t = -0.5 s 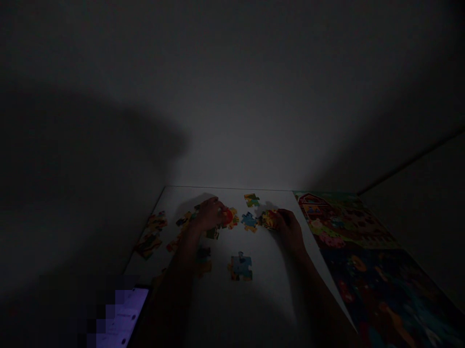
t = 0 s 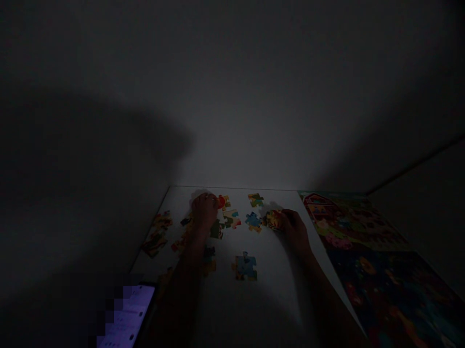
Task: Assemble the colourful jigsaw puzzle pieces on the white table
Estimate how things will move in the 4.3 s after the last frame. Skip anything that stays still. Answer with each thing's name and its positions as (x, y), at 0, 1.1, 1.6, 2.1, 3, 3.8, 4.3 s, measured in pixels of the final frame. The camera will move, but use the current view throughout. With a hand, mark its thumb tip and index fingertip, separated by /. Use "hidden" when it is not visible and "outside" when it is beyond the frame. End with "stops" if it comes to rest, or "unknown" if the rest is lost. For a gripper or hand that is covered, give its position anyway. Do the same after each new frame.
pale multicoloured jigsaw piece: (232, 219) hidden (274, 219) (288, 215) (273, 220) hidden hidden
orange and dark patterned jigsaw piece: hidden (200, 206) (200, 206) (203, 206) (207, 206) (276, 222) (273, 220)
left hand: (216, 201)/(215, 199) (241, 221)/(241, 209) (272, 218)/(270, 215) (205, 201)/(197, 197) (207, 205)/(207, 199) (270, 220)/(269, 220) (256, 212)/(259, 212)
right hand: (281, 213)/(281, 212) (282, 218)/(284, 211) (276, 222)/(283, 215) (292, 211)/(295, 207) (278, 215)/(280, 213) (287, 212)/(280, 215) (278, 218)/(276, 213)

